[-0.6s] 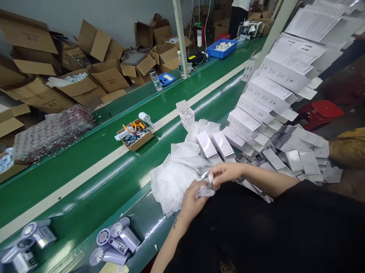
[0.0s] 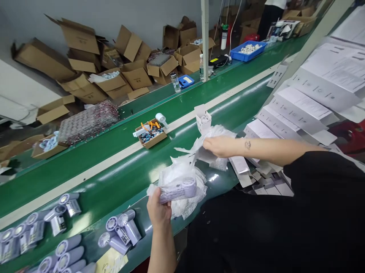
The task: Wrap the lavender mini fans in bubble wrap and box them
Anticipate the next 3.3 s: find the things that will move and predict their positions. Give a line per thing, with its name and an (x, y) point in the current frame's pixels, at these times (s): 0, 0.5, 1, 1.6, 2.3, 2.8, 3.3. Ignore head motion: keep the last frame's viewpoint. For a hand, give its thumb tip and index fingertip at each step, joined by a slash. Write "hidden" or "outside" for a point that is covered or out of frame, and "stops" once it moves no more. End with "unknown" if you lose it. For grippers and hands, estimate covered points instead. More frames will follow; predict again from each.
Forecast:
lavender mini fan: (178, 190) (164, 133) (170, 129) (176, 134) hidden hidden hidden
bubble wrap pouch: (174, 190) (162, 134) (170, 128) (176, 133) hidden hidden hidden
white product box: (205, 154) (176, 140) (176, 129) (183, 128) stops
flat white printed box: hidden hidden hidden hidden hidden (231, 162) (225, 158)
large pile of bubble wrap pouches: (184, 186) (184, 186) (184, 186) (184, 186) (183, 170) (182, 181) (184, 181)
small pile of bubble wrap pouches: (216, 140) (216, 140) (216, 140) (217, 139) (209, 145) (191, 169) hidden
left hand: (160, 188)/(160, 191) (156, 136)/(151, 137) (176, 128)/(170, 128) (185, 146)/(177, 144) (168, 149)/(168, 147) (186, 178)/(178, 171) (195, 181)/(191, 172)
right hand: (212, 150)/(205, 150) (178, 135)/(173, 131) (180, 138)/(174, 130) (214, 129)/(223, 128) (210, 138)/(212, 133) (190, 178)/(185, 167) (230, 167)/(230, 153)

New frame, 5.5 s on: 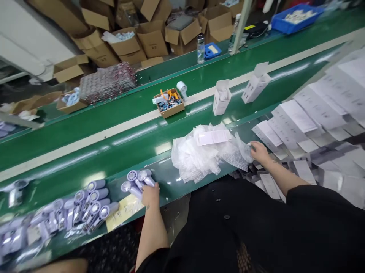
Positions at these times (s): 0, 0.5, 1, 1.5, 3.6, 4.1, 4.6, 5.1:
lavender mini fan: (147, 179) (251, 164) (289, 164) (283, 160) (278, 195) (300, 166) (254, 149) (247, 129)
bubble wrap pouch: (242, 150) (253, 146) (253, 146) (266, 142) (273, 186) (298, 165) (256, 147) (250, 128)
white product box: hidden hidden hidden hidden (279, 131) (279, 131) (284, 129) (271, 130)
left hand: (158, 181)/(153, 186) (244, 163)/(241, 164) (242, 136)/(243, 139) (260, 156)/(258, 156) (280, 179)/(274, 182) (276, 182)/(282, 146) (249, 139)/(244, 137) (240, 126)/(234, 122)
right hand: (253, 149)/(249, 146) (253, 154)/(246, 154) (287, 164)/(280, 159) (285, 162)/(271, 154) (268, 180)/(267, 185) (313, 163)/(304, 166) (301, 127)/(301, 133) (271, 139)/(270, 132)

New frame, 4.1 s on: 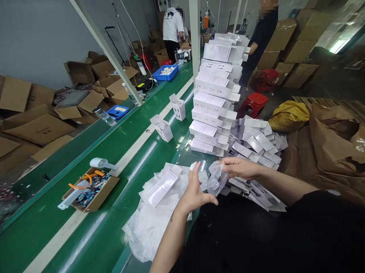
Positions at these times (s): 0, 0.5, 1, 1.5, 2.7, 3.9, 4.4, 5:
lavender mini fan: (217, 179) (194, 179) (178, 167) (194, 154) hidden hidden hidden hidden
lavender mini fan: hidden hidden hidden hidden outside (220, 169) (217, 185) (225, 195)
bubble wrap pouch: (215, 179) (191, 179) (176, 168) (193, 152) hidden hidden hidden hidden
white product box: (202, 146) (203, 143) (198, 149) (195, 157) (150, 149) (157, 138) stops
left hand: (220, 198)/(205, 164) (183, 177)/(180, 175) (168, 173)/(164, 171) (194, 157)/(193, 155) outside (206, 183)/(207, 182) (200, 185)/(201, 186) (213, 194)/(215, 193)
right hand: (220, 170)/(221, 173) (209, 137)/(214, 138) (203, 155)/(199, 150) (199, 168)/(196, 155) (156, 143)/(152, 139) (219, 168)/(218, 166) (213, 189)/(211, 183) (216, 189)/(215, 186)

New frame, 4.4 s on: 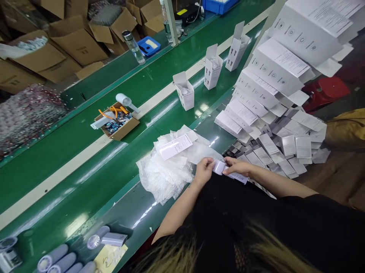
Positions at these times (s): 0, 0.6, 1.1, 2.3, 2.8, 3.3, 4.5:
lavender mini fan: (229, 170) (233, 182) hidden (211, 164) (211, 146) (223, 145) hidden
bubble wrap pouch: (204, 155) (210, 158) (231, 181) (210, 164) (208, 145) (224, 145) hidden
white product box: (228, 124) (228, 124) (228, 124) (223, 130) (227, 149) (215, 140) (190, 95)
left hand: (211, 162)/(212, 163) (222, 176)/(224, 176) (226, 173)/(227, 171) (205, 153)/(203, 154) (195, 137)/(194, 136) (225, 156)/(226, 148) (115, 231)/(115, 238)

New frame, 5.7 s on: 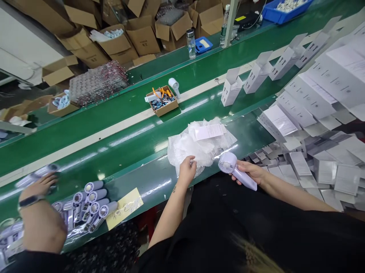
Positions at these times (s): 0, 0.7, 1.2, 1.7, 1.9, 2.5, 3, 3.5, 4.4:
lavender mini fan: (237, 171) (231, 167) (255, 164) (252, 154) (258, 146) (240, 136) (261, 121) (274, 125) hidden
bubble wrap pouch: (196, 163) (213, 161) (254, 164) (252, 153) (254, 144) (237, 136) (257, 120) (275, 122) (265, 127)
white product box: (277, 124) (277, 124) (277, 124) (277, 124) (277, 124) (268, 130) (255, 135) (258, 134) (259, 131)
left hand: (196, 163)/(196, 160) (226, 176)/(227, 174) (249, 157)/(246, 158) (250, 157)/(257, 149) (245, 137)/(242, 132) (221, 125)/(222, 135) (248, 115)/(242, 112) (277, 130)/(272, 124) (257, 142)/(253, 139)
right hand: (237, 168)/(230, 164) (224, 162)/(224, 157) (264, 157)/(259, 158) (266, 155)/(264, 160) (286, 135)/(286, 135) (273, 139)/(273, 142) (260, 142)/(262, 126) (255, 143)/(258, 129) (260, 136)/(265, 123)

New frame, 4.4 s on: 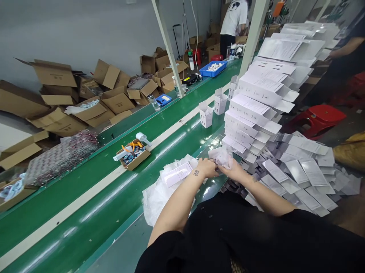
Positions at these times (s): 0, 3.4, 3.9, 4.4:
bubble wrap pouch: hidden (133, 201) (199, 189) (185, 204)
white product box: (221, 159) (195, 126) stops
left hand: (220, 172)/(217, 169) (128, 211)/(121, 209) (187, 196)/(190, 187) (181, 215)/(169, 196)

